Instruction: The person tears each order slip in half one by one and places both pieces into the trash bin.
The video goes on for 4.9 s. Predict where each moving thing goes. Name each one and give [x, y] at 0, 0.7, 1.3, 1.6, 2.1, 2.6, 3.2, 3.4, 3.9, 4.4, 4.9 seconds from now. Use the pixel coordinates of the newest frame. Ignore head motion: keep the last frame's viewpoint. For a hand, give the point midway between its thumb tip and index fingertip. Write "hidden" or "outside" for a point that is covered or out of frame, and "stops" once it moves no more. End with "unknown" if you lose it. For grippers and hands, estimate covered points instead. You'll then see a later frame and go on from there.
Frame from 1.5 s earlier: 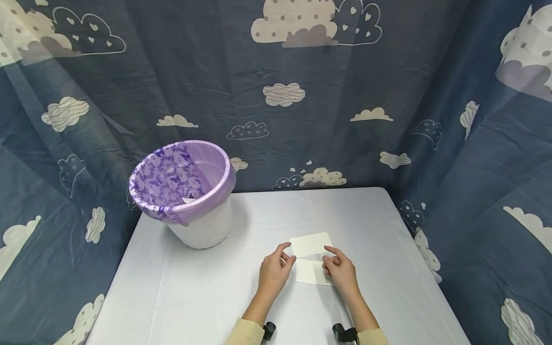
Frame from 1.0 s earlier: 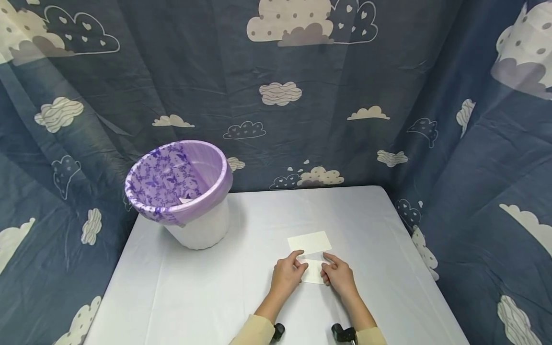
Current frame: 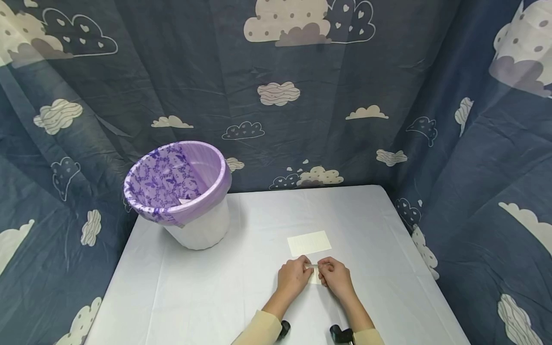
white paper order slip: [315, 273] [301, 260] [282, 248] [276, 239] [277, 235] [277, 234] [274, 232] [273, 232] [272, 232] [272, 230] [243, 220]
left hand: [318, 266] [309, 254] [292, 243] [285, 234] [284, 230] [284, 229] [279, 229] [277, 229] [275, 230] [269, 231] [261, 226]
right hand: [326, 264] [312, 253] [292, 241] [286, 233] [288, 229] [290, 229] [291, 231] [292, 231] [294, 233] [302, 232] [313, 230]

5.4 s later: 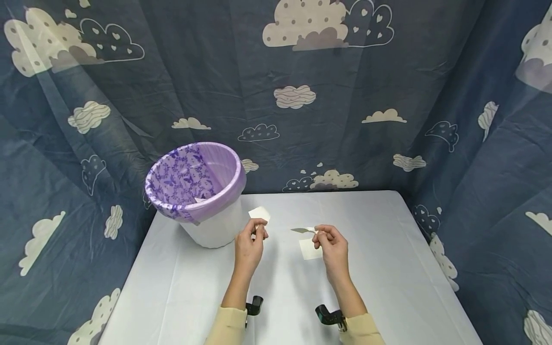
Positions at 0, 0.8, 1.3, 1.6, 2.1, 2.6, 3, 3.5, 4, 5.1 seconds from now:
white paper order slip: [260, 215] [225, 186] [200, 191] [195, 196] hidden hidden hidden hidden hidden hidden
torn half of white slip: [304, 230] [269, 187] [236, 179] [228, 178] hidden hidden hidden hidden hidden hidden
left hand: [273, 224] [244, 198] [224, 194] [222, 194] [223, 193] [223, 191] [230, 195] [276, 209] [298, 224] [319, 242]
right hand: [324, 230] [281, 192] [246, 184] [235, 185] [227, 188] [227, 188] [245, 190] [280, 208] [311, 226] [333, 235]

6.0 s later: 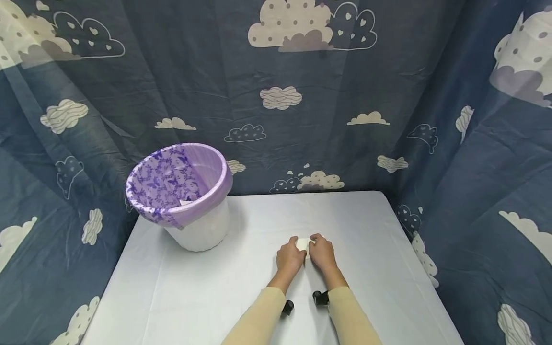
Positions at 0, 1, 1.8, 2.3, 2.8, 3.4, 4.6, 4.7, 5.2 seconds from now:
white paper order slip: [304, 245] [302, 254] [286, 243] [277, 236] [277, 236] [277, 233] [279, 223] [279, 223] [290, 218]
left hand: [308, 243] [307, 246] [293, 234] [286, 227] [285, 226] [285, 224] [274, 219] [273, 219] [267, 218]
right hand: [319, 238] [311, 245] [297, 236] [288, 230] [288, 229] [290, 226] [296, 224] stops

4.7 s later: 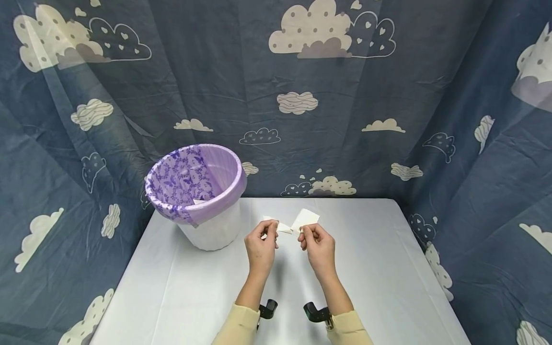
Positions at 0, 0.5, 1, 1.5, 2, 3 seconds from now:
white paper order slip: [294, 225] [304, 221] [313, 221] [306, 214] [291, 197] [226, 173]
torn half of white slip: hidden [273, 224] [267, 226] [262, 222] [248, 201] [208, 187]
left hand: [286, 221] [280, 220] [272, 220] [267, 218] [255, 203] [214, 187]
right hand: [309, 228] [313, 229] [319, 228] [317, 220] [297, 206] [239, 180]

